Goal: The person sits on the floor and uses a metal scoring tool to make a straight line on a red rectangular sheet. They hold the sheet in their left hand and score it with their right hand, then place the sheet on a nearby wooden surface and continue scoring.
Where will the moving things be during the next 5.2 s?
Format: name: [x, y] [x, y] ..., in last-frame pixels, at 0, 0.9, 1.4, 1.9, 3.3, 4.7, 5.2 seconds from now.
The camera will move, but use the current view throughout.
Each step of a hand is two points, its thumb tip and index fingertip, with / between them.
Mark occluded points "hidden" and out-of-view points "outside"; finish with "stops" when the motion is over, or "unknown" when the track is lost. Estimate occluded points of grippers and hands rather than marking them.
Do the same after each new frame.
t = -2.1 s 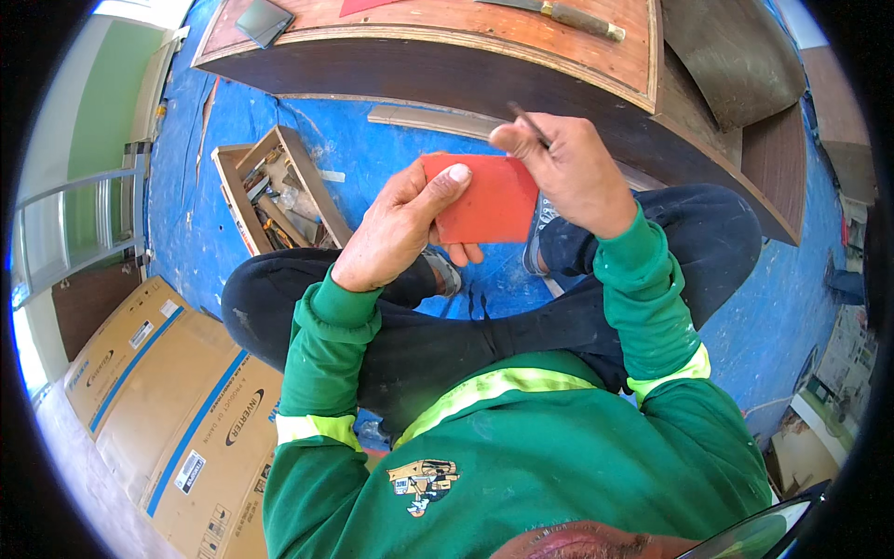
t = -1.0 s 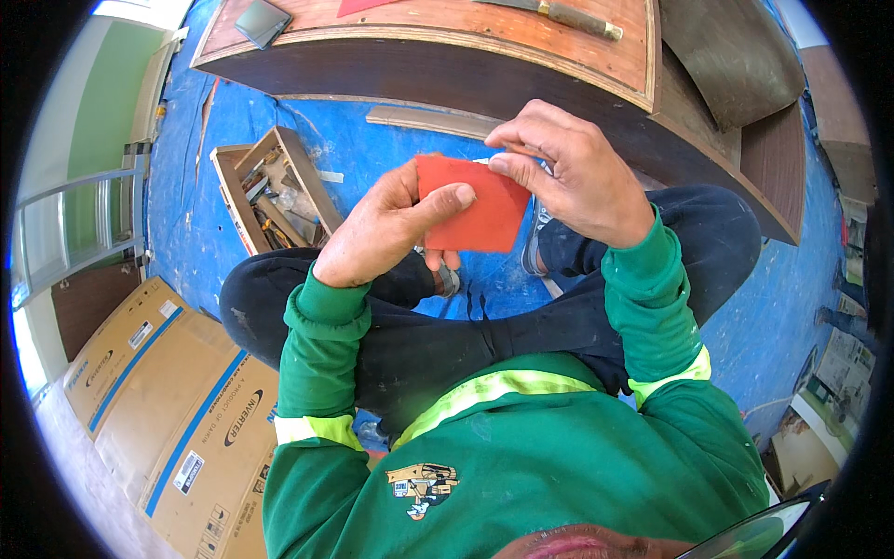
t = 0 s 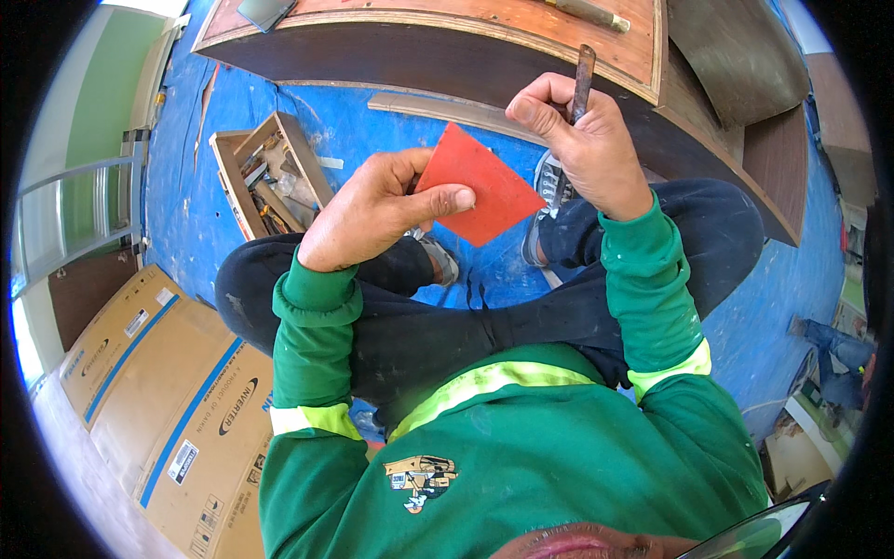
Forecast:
red plastic sheet: [478, 184] [477, 212] [466, 180] [456, 187] [483, 213] [456, 179] [443, 141]
thin metal scoring blade: [574, 126] [571, 114] [551, 122] [560, 121] [535, 136] [536, 144] [552, 150]
left hand: [478, 198]/[469, 191] [485, 223]/[467, 222] [469, 168]/[472, 162] [462, 170]/[452, 177] [498, 219]/[477, 192] [442, 134]/[450, 157] [405, 108]/[430, 127]
right hand: [509, 108]/[509, 118] [502, 99]/[508, 108] [494, 130]/[500, 133] [504, 117]/[507, 108] [472, 136]/[495, 167] [484, 132]/[476, 142] [497, 111]/[486, 122]

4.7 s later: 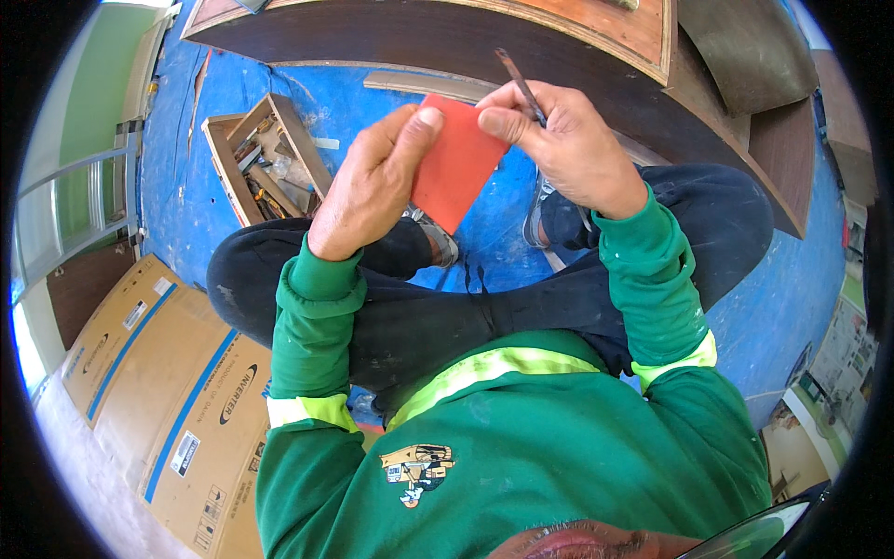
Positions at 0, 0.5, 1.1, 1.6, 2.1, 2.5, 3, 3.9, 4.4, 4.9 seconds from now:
red plastic sheet: [455, 158] [442, 118] [432, 102] [429, 97] [413, 89] [412, 92] [413, 87] [389, 71] [455, 115] [454, 110]
thin metal scoring blade: [541, 122] [558, 128] [534, 139] [534, 123] [528, 130] [526, 137] [523, 148] [526, 137] [542, 155] [547, 140]
left hand: [441, 110]/[449, 134] [401, 83]/[427, 103] [396, 79]/[419, 89] [394, 78]/[413, 86] [378, 74]/[401, 83] [381, 76]/[399, 81] [369, 75]/[402, 78] [346, 79]/[374, 70] [396, 121]/[429, 118] [390, 96]/[393, 59]
right hand: [485, 108]/[477, 119] [499, 86]/[487, 98] [464, 140]/[472, 147] [465, 108]/[471, 118] [465, 134]/[469, 138] [475, 133]/[483, 133] [459, 137]/[466, 154] [459, 117]/[459, 120] [517, 59]/[482, 102] [484, 104]/[482, 117]

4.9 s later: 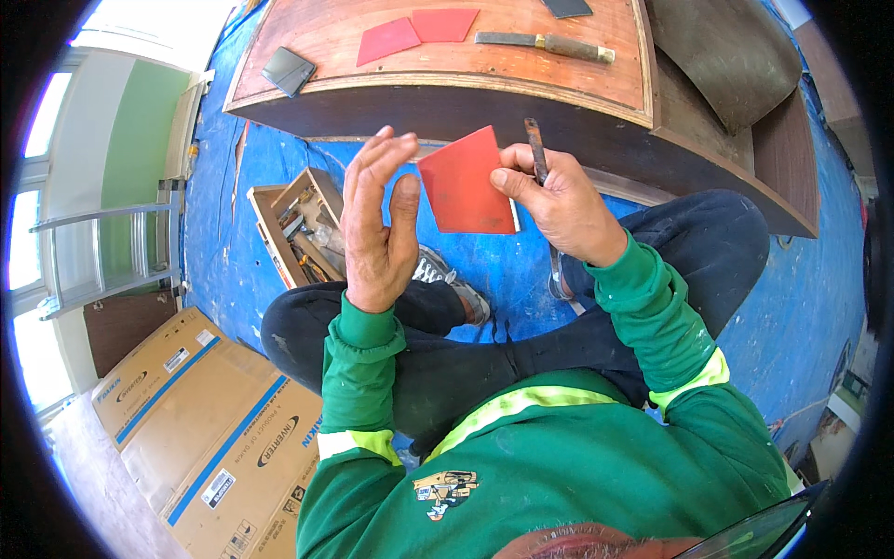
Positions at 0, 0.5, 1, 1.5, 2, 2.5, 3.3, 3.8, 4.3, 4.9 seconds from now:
red plastic sheet: [468, 183] [473, 218] [480, 223] [484, 224] [482, 224] [483, 225] [490, 230] [486, 227] stops
thin metal scoring blade: [548, 200] [548, 192] [542, 186] [545, 198] [546, 198] [545, 198] [544, 195] [549, 195] [544, 181] [537, 174]
left hand: [414, 177]/[414, 146] [463, 197]/[459, 188] [478, 206]/[468, 189] [487, 216]/[470, 192] [484, 218]/[470, 192] [487, 224]/[472, 193] [492, 227]/[474, 192] [486, 224]/[468, 190] [488, 221]/[467, 185] [486, 216]/[464, 185]
right hand: [492, 176]/[492, 186] [497, 163]/[491, 183] [487, 180]/[490, 182] [492, 200]/[487, 205] [493, 200]/[483, 200] [489, 199]/[486, 200] [485, 201]/[484, 201] [492, 199]/[483, 196] [491, 189]/[494, 182] [498, 176]/[517, 178]

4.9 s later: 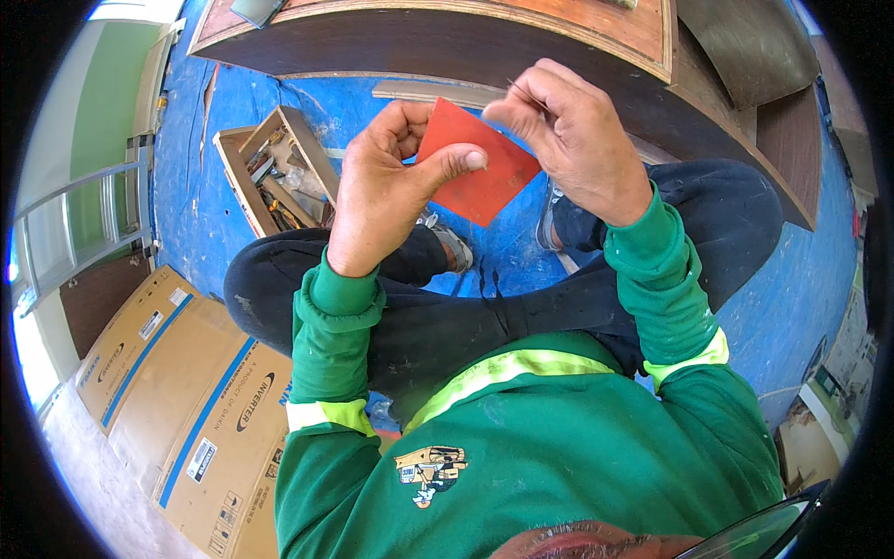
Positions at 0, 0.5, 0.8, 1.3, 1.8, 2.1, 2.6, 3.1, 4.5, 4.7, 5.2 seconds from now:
red plastic sheet: [474, 162] [437, 132] [430, 127] [443, 130] [438, 129] [432, 124] [425, 116] [428, 78] [495, 4] outside outside
thin metal scoring blade: [545, 112] [560, 110] [553, 131] [547, 135] [551, 143] [551, 142] [572, 94] [606, 253] [560, 16] [547, 39] [547, 27]
left hand: [481, 155]/[456, 118] [436, 117]/[402, 92] [420, 113]/[384, 89] [432, 118]/[399, 96] [426, 112]/[396, 95] [420, 105]/[390, 91] [405, 99]/[378, 87] [403, 64]/[405, 53] [481, 1]/outside [488, 1]/outside outside
right hand: [498, 109]/[520, 114] [491, 116]/[512, 116] [483, 120]/[493, 136] [476, 123]/[471, 121] [474, 126]/[467, 119] [490, 111]/[477, 119] [514, 80]/[507, 93] [601, 206]/[583, 253] [561, 37]/[553, 17] [550, 56]/[545, 24] [551, 46]/[543, 5]

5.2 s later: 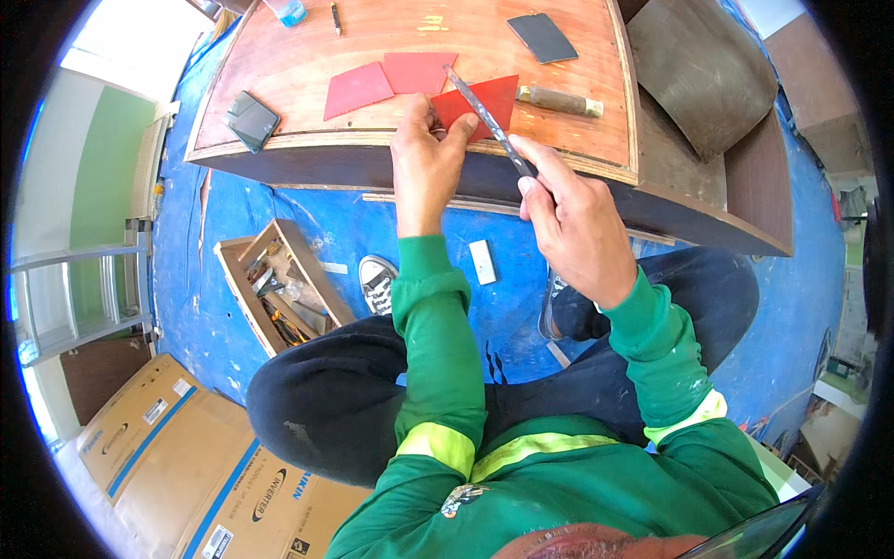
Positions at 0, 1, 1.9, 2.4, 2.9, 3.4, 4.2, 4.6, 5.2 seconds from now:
red plastic sheet: [478, 108] [488, 98] [491, 103] [491, 102] [495, 100] [490, 100] stops
thin metal scoring blade: [520, 166] [505, 146] [507, 155] [510, 157] [508, 154] [509, 145] [495, 149] [495, 150] [492, 141]
left hand: [467, 114]/[449, 113] [462, 96]/[453, 93] [458, 108]/[453, 96] [462, 110]/[454, 97] [462, 111]/[455, 98] [466, 107]/[454, 101] [459, 108]/[453, 106] [460, 110]/[452, 103] [460, 109]/[451, 97]
right hand: [524, 186]/[515, 142] [514, 161]/[495, 116] [511, 168]/[495, 132] [518, 173]/[500, 137] [517, 173]/[503, 132] [526, 172]/[501, 114] [528, 185]/[492, 136] [528, 186]/[492, 136] [525, 195]/[487, 126]

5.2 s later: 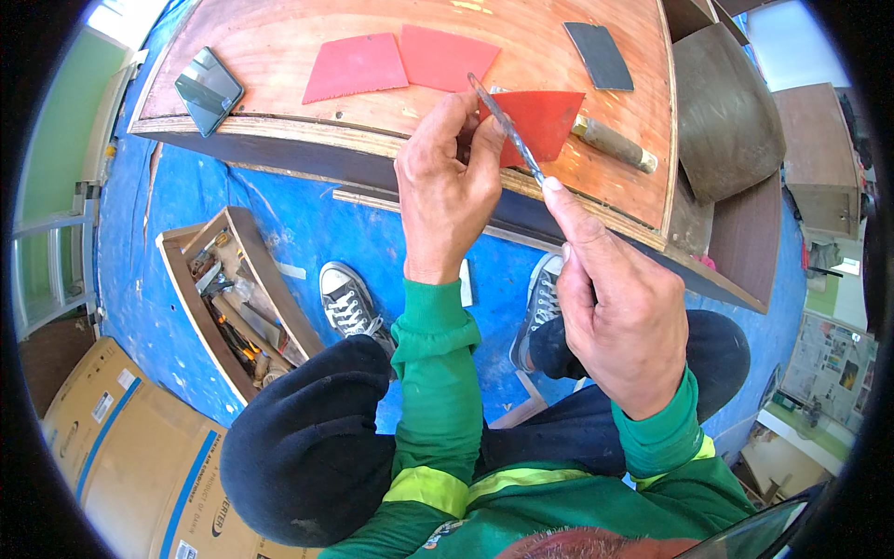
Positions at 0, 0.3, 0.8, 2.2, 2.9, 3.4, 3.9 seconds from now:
thin metal scoring blade: [549, 193] [535, 172] [505, 126] [553, 200] [557, 206] [561, 211] [553, 184]
right hand: [569, 267]/[554, 176] [555, 240]/[531, 157] [516, 188]/[506, 113] [570, 243]/[545, 171] [575, 258]/[553, 186] [581, 262]/[558, 190] [573, 240]/[547, 167]

